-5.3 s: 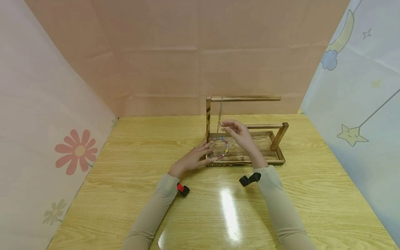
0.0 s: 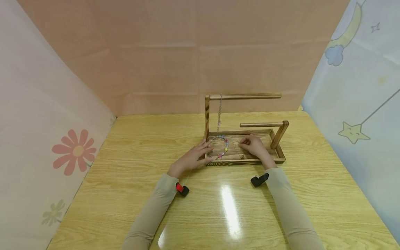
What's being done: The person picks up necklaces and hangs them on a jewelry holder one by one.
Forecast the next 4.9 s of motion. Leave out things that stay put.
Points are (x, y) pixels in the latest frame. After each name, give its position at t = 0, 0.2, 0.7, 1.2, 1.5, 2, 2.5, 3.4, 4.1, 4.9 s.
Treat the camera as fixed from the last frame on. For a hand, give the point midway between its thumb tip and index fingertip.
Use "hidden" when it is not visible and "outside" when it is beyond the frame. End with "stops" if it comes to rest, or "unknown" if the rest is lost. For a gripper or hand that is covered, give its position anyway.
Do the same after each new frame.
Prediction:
right hand: (244, 145) (244, 146) (244, 145) (246, 144) (247, 144) (250, 142) (250, 141) (248, 135) (247, 133) (246, 132)

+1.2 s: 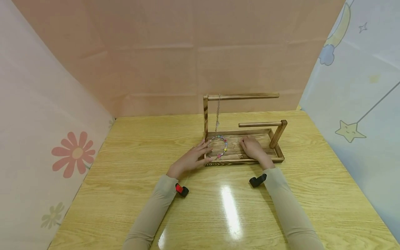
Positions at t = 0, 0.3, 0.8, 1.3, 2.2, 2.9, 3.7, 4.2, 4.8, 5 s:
right hand: (245, 144) (245, 144) (249, 142) (249, 141) (246, 135) (245, 133) (244, 132) (242, 132) stops

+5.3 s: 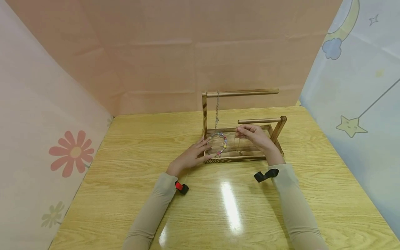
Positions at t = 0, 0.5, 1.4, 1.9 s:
right hand: (241, 131) (240, 131) (237, 123) (238, 118)

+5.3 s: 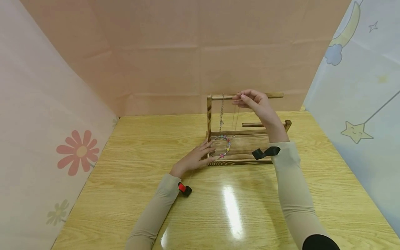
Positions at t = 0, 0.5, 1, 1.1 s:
right hand: (243, 96) (246, 93) (250, 92) (250, 92)

